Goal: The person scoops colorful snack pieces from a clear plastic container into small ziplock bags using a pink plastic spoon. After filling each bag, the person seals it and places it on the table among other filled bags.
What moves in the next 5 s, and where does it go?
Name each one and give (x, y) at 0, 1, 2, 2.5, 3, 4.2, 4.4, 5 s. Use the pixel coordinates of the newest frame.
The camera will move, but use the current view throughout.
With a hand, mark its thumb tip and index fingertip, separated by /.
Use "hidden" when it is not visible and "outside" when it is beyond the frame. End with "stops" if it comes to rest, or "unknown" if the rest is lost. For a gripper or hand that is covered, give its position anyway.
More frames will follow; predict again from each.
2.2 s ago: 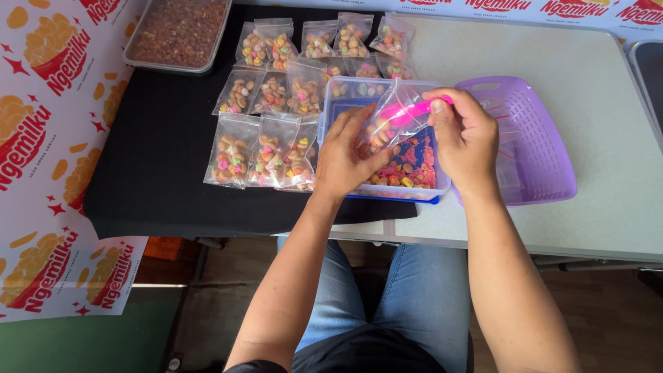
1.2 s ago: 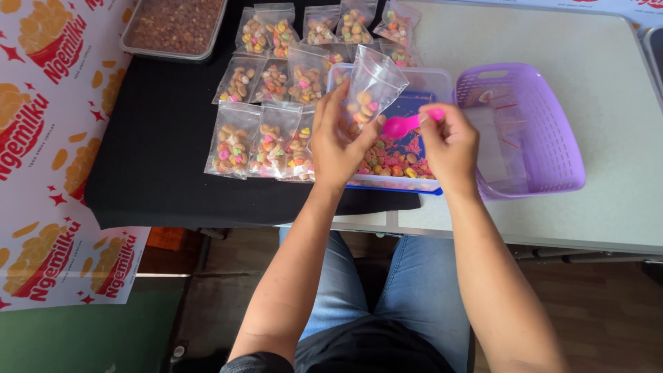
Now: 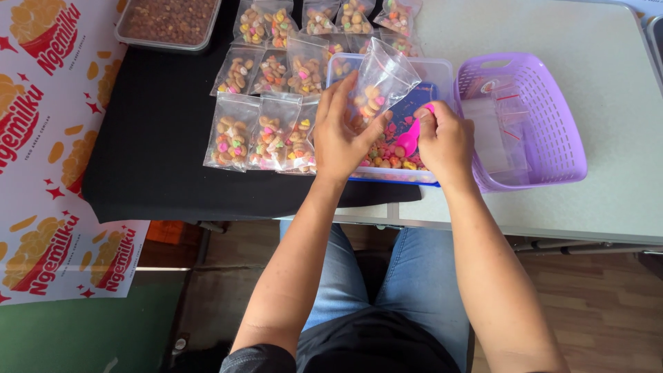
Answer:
pink plastic spoon: (415, 131) (423, 124) (418, 131) (481, 77) (442, 73) (425, 85) (424, 86) (471, 77)
small clear ziplock bag of snacks: (380, 85) (381, 84) (382, 84) (394, 93) (403, 102) (402, 100) (400, 100) (367, 76)
left hand: (391, 116)/(356, 75) (392, 115)/(358, 74) (388, 115)/(358, 74) (394, 123)/(372, 80) (402, 138)/(382, 86) (403, 141)/(381, 86) (404, 141)/(382, 87) (385, 110)/(344, 65)
right hand: (425, 111)/(418, 117) (431, 104)/(427, 107) (439, 108)/(428, 118) (522, 53)/(502, 56) (474, 52)/(459, 57) (451, 72)/(438, 67) (451, 73)/(437, 71) (503, 78)/(497, 72)

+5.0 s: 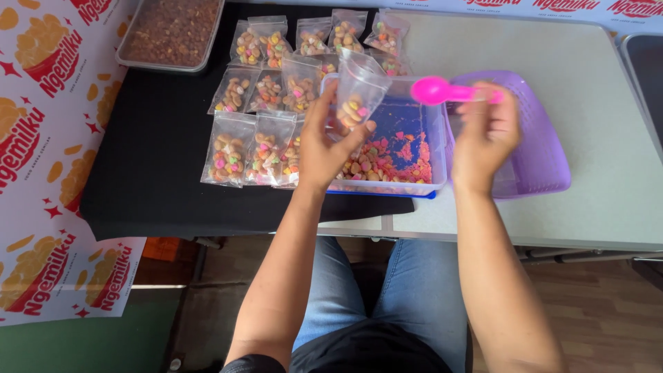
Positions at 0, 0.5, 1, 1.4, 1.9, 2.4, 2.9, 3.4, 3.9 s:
pink plastic spoon: (455, 93) (392, 137) (396, 132) (387, 141) (391, 140) (412, 119) (472, 67) (432, 82) (414, 92)
small clear ziplock bag of snacks: (357, 93) (360, 102) (363, 101) (363, 100) (365, 101) (370, 105) (381, 113) (382, 120) (383, 121)
left hand: (376, 125)/(336, 83) (375, 133)/(340, 91) (377, 133)/(342, 92) (378, 133)/(342, 92) (377, 134)/(343, 92) (381, 140)/(347, 94) (383, 146)/(360, 103) (383, 151)/(362, 105) (383, 153)/(364, 108)
right hand: (484, 94)/(479, 88) (406, 122)/(399, 121) (410, 121)/(403, 119) (397, 129)/(390, 130) (408, 127)/(398, 129) (436, 109)/(423, 108) (512, 49)/(497, 51) (463, 63)/(449, 65) (441, 78)/(429, 79)

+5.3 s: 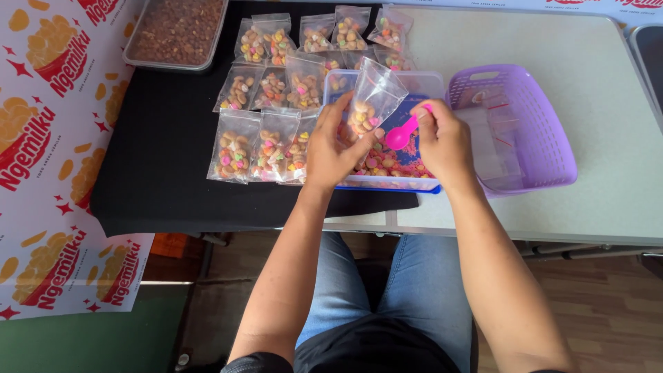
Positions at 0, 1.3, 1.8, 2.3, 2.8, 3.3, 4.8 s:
pink plastic spoon: (408, 127) (407, 130) (457, 61) (411, 89) (444, 85) hidden hidden
small clear ziplock bag of snacks: (373, 100) (376, 102) (386, 112) (387, 111) (375, 103) (404, 118) (391, 165)
left hand: (384, 133)/(353, 94) (384, 134)/(355, 93) (387, 143)/(367, 100) (386, 144)/(367, 100) (386, 136)/(352, 93) (414, 158)/(374, 107) (385, 133)/(387, 131)
right hand: (422, 107)/(413, 110) (432, 107)/(420, 113) (495, 36)/(478, 46) (431, 71)/(419, 77) (470, 85)/(458, 83) (422, 110)/(418, 100) (404, 131)/(407, 133)

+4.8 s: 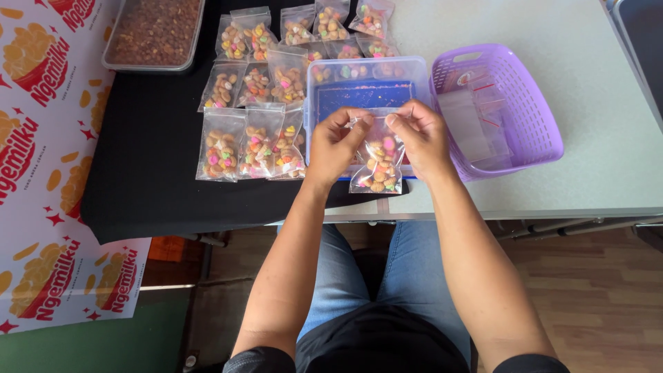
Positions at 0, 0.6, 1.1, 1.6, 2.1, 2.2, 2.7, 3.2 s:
small clear ziplock bag of snacks: (378, 152) (376, 156) (374, 154) (371, 151) (370, 150) (372, 149) (364, 151) (381, 138)
left hand: (369, 120)/(372, 118) (367, 122)/(371, 119) (365, 119)/(369, 122) (366, 120)/(369, 118) (365, 120)/(372, 126) (361, 122)/(367, 132) (354, 117)/(358, 133) (404, 152)/(381, 147)
right hand: (389, 117)/(392, 119) (379, 117)/(383, 113) (380, 118)/(384, 116) (389, 112)/(387, 115) (387, 113)/(387, 117) (386, 111)/(387, 115) (384, 117)/(387, 125) (408, 95)/(402, 104)

